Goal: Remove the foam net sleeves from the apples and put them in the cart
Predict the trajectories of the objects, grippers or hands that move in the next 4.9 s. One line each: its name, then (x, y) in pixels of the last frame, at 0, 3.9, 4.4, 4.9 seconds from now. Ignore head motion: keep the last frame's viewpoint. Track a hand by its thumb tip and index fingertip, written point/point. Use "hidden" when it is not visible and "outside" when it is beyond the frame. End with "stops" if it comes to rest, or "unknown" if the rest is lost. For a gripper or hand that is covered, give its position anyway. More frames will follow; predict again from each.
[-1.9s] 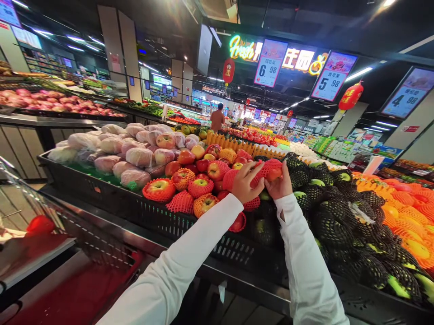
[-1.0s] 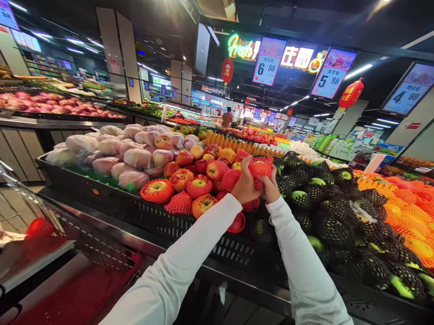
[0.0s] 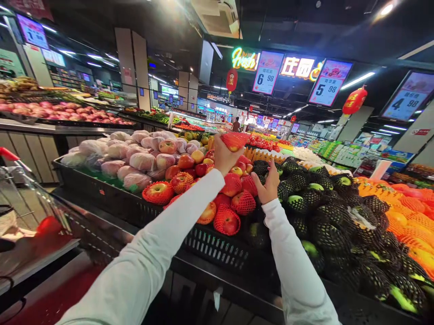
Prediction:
red apple: (234, 141) hidden (51, 291) hidden
left hand: (242, 149)/(227, 135) (45, 302)/(60, 291) (59, 289)/(57, 294) unknown
right hand: (253, 174)/(270, 159) (243, 179)/(244, 176) stops

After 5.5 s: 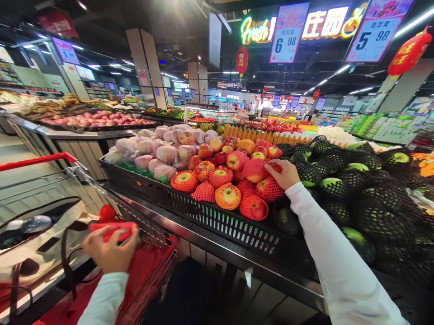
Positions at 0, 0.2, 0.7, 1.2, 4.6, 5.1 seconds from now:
red foam net sleeve: (113, 232) (167, 183) (253, 162) (253, 147) (281, 155) (284, 156)
left hand: (134, 228)/(126, 234) (179, 187)/(173, 191) (251, 158)/(260, 156) (252, 157)/(257, 160) (261, 175)/(269, 165) (255, 185)/(264, 166)
right hand: (266, 166)/(266, 165) (266, 166)/(267, 166) (267, 166)/(267, 163) (250, 154)/(246, 153) (275, 149)/(283, 136) unknown

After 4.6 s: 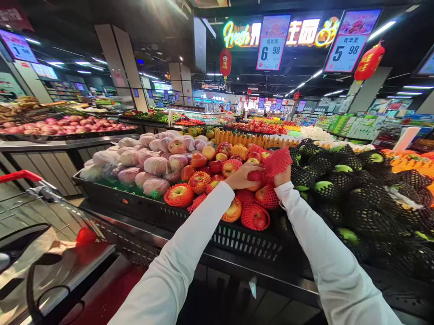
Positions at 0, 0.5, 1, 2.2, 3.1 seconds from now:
left hand: (260, 184)/(266, 173) (253, 193)/(261, 173) (254, 155)/(257, 138) (255, 145)/(253, 136) (253, 173)/(258, 160)

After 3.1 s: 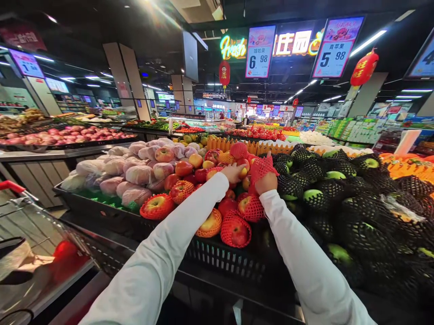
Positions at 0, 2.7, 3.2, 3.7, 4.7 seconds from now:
red apple: hidden (237, 154) (244, 161) (242, 161) (263, 164)
red foam net sleeve: hidden (242, 154) (247, 160) (244, 161) (260, 165)
left hand: (240, 181)/(246, 166) (227, 144)/(236, 145) (238, 148)/(243, 150) (234, 146)/(240, 151) (254, 167)/(251, 165)
right hand: (253, 168)/(255, 158) (267, 162)/(265, 154) (254, 165)/(252, 162) (252, 171)/(255, 164) (250, 169)/(269, 152)

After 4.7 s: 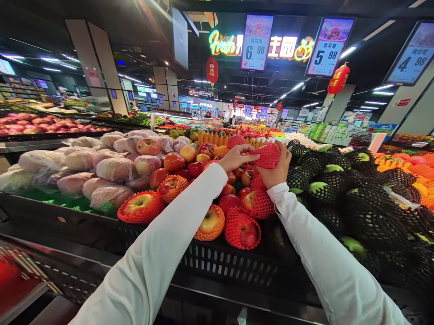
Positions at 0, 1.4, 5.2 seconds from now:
red apple: (269, 155) (255, 159) hidden
red foam net sleeve: (267, 155) (248, 161) hidden
left hand: (262, 157)/(256, 156) (247, 173)/(243, 155) unknown
right hand: (254, 160)/(276, 142) (259, 168)/(259, 153) (248, 174)/(250, 176)

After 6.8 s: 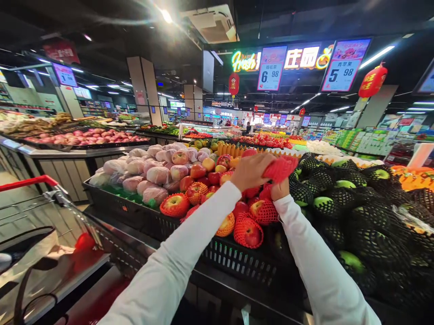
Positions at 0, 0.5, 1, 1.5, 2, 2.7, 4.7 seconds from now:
red apple: hidden (251, 185) (250, 185) (252, 186) (256, 184) (248, 156) (235, 153)
red foam net sleeve: (280, 168) (264, 170) (264, 164) (266, 173) (281, 164) (285, 168) (264, 173)
red foam net sleeve: hidden (251, 185) (251, 186) (251, 185) (257, 181) (243, 146) (246, 172)
left hand: (269, 177)/(270, 165) (259, 181)/(258, 173) (256, 170)/(255, 169) (251, 173)/(251, 161) (257, 192)/(258, 180) (237, 160)/(238, 152) (225, 147)/(232, 145)

